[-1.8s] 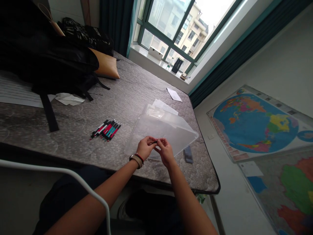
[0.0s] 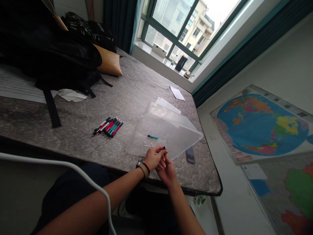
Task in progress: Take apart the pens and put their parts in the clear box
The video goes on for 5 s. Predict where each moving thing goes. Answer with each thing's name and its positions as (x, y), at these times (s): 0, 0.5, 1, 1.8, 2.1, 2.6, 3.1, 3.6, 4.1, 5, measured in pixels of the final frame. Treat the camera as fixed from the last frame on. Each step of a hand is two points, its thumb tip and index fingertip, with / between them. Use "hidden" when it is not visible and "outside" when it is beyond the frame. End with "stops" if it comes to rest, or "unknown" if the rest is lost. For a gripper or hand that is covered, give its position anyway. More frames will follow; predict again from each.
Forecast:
black pen grip section: (162, 149) (164, 158) (158, 152) (160, 153) (161, 156) (166, 167) (166, 165) (164, 160) (157, 146) (159, 147)
thin white pen refill: (149, 146) (149, 146) (154, 147) (164, 148) (166, 147) hidden hidden hidden (163, 144) (167, 146)
left hand: (166, 150)/(167, 151) (166, 159)/(167, 157) (160, 152)/(161, 153) (161, 154)/(163, 154) (163, 157)/(164, 156) (168, 170)/(169, 169) (168, 169)/(169, 167) (166, 163)/(166, 162) (160, 147)/(160, 147) (162, 148)/(162, 147)
right hand: (165, 153)/(162, 159) (157, 149)/(156, 146) (159, 143)/(157, 143) (164, 148)/(165, 147) (167, 146)/(168, 145) (159, 142)/(156, 142) (154, 138)/(153, 139) (157, 140)/(156, 141) (164, 144)/(164, 146) (168, 143)/(167, 141)

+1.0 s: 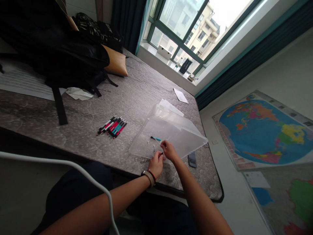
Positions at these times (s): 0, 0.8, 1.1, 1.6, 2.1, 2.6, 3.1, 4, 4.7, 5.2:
black pen grip section: (161, 154) (162, 156) (163, 158) (168, 170) (168, 168) (166, 163) (160, 149) (162, 150) (162, 151) (160, 149)
thin white pen refill: (158, 149) (168, 151) (169, 150) hidden hidden hidden (167, 147) (170, 149) (166, 149) (166, 151)
left hand: (162, 155)/(164, 155) (164, 157)/(165, 156) (166, 160)/(167, 159) (170, 174)/(171, 172) (170, 172)/(172, 170) (168, 166)/(169, 165) (163, 150)/(163, 149) (165, 151)/(165, 150) (165, 151)/(166, 150) (162, 150)/(164, 150)
right hand: (162, 146)/(160, 145) (167, 151)/(168, 150) (171, 149)/(171, 148) (161, 145)/(159, 144) (157, 140)/(156, 141) (160, 142)/(159, 143) (168, 147)/(168, 149) (172, 146)/(170, 144) (167, 148)/(166, 146) (161, 142)/(160, 140)

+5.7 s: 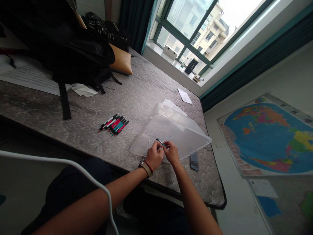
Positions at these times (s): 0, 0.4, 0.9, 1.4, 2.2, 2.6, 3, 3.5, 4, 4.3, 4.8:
teal pen barrel: (161, 144) (175, 155) (163, 151) (155, 153) (159, 156) (157, 151) (157, 154) (161, 159) stops
black pen grip section: (159, 149) (159, 152) (159, 155) (151, 156) (155, 160) (152, 155) (151, 157) (156, 160) (156, 160) (156, 161) hidden
left hand: (161, 149)/(162, 148) (167, 153)/(169, 149) (164, 156)/(165, 157) (154, 157)/(156, 159) (158, 161)/(158, 165) (156, 155)/(157, 159) (158, 157)/(158, 159) (160, 162)/(161, 162) (160, 162)/(162, 163) (161, 162)/(163, 162) (158, 162)/(164, 158)
right hand: (164, 146)/(162, 145) (171, 155)/(168, 154) (164, 146)/(162, 144) (153, 141)/(153, 140) (158, 144)/(157, 144) (164, 155)/(163, 154) (163, 159)/(162, 158) (169, 160)/(166, 157) (169, 161)/(165, 158) (168, 162)/(165, 158) (166, 164)/(169, 156)

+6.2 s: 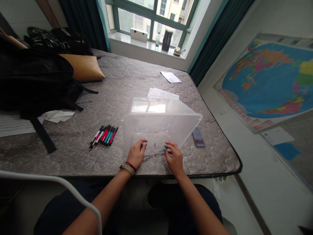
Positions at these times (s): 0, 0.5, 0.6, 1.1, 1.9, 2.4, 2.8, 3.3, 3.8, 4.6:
teal pen barrel: (166, 149) (160, 139) (161, 136) stops
bunch of colored pens: (104, 136) (104, 136) (104, 136) (105, 135) (100, 125) (97, 133) (98, 134) (99, 135) (103, 135) (102, 142)
left hand: (146, 145)/(148, 142) (144, 146)/(147, 139) (145, 147)/(148, 139) (105, 139)/(99, 132) (103, 129)/(101, 126) (106, 133)/(101, 132) unknown
right hand: (167, 150)/(163, 147) (166, 149)/(161, 142) (165, 153)/(161, 146) (163, 158)/(160, 157) (163, 158)/(161, 157) (162, 158)/(161, 157) (162, 157)/(161, 157) (162, 157)/(160, 157) (161, 157)/(160, 156) (99, 146)/(98, 144)

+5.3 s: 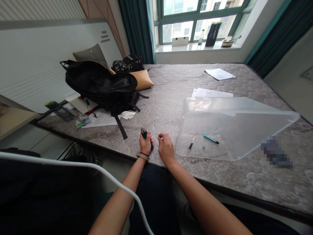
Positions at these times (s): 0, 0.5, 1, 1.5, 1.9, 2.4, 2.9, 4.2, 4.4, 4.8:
white pen with black grip: hidden hidden hidden hidden (159, 131) (167, 134) (171, 131) stops
left hand: (150, 133)/(150, 134) (152, 132)/(151, 133) (151, 132)/(151, 134) (155, 134)/(156, 134) (158, 136)/(158, 133) (149, 132)/(152, 132) (153, 134)/(156, 131) (149, 133)/(152, 132) (152, 134)/(154, 131) (147, 133)/(147, 131)
right hand: (161, 138)/(158, 136) (162, 137)/(160, 135) (159, 137)/(156, 136) (155, 132)/(154, 130) (159, 131)/(158, 131) (155, 136)/(155, 134) (154, 140)/(153, 141) (154, 133)/(152, 132) (152, 138)/(151, 135) (157, 132)/(155, 130)

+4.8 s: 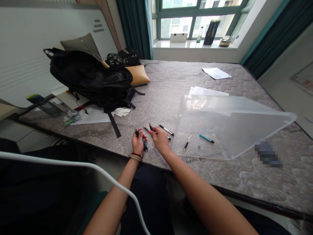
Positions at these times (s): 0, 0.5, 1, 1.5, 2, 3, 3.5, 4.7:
bunch of colored pens: (142, 140) (144, 137) (142, 137) (143, 137) (144, 137) (148, 134) (152, 135) (152, 135)
teal pen with black grip: hidden hidden hidden hidden hidden (152, 140) (192, 156) (215, 156)
left hand: (142, 131)/(142, 129) (144, 132)/(145, 130) (139, 132)/(140, 128) (141, 131)/(142, 129) (141, 131)/(142, 129) (148, 132)/(146, 127) (177, 162)/(171, 147) (214, 161)/(212, 157)
right hand: (152, 131)/(150, 129) (144, 139)/(145, 131) (151, 133)/(150, 130) (151, 135)/(149, 133) (150, 135)/(148, 133) (152, 140)/(148, 137) (189, 159)/(187, 159) (220, 156)/(221, 160)

